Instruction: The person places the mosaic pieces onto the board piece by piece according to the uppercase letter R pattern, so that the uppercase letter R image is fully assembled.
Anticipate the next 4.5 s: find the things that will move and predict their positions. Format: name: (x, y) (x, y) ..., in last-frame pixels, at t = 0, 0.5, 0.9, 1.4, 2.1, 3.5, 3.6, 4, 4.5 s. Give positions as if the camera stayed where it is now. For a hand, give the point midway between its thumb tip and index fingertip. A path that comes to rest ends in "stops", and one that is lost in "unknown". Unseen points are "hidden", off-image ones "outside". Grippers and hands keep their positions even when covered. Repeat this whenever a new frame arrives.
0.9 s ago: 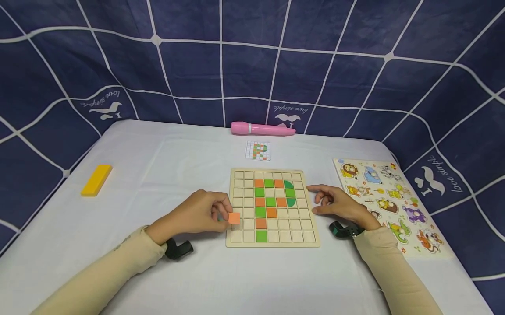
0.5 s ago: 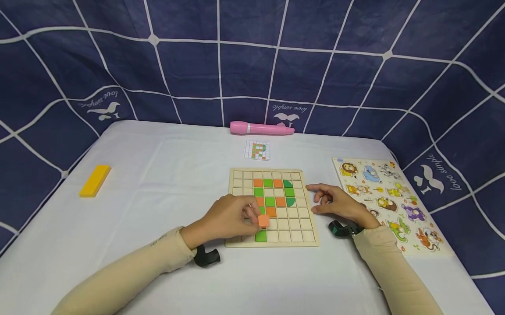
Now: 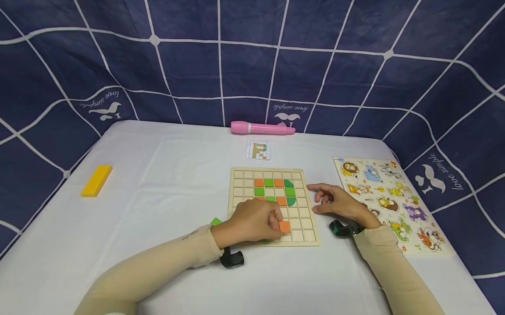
orange square tile: (284, 227) (296, 231) (298, 233) stops
left hand: (276, 231) (289, 236) (289, 239) (289, 240) (289, 238) (212, 216) (210, 215) (207, 226) (207, 228)

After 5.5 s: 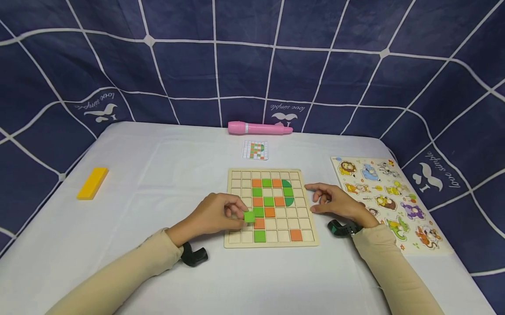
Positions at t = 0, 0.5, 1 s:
green square tile: (249, 217) (272, 222) hidden
left hand: (242, 223) (264, 227) unknown

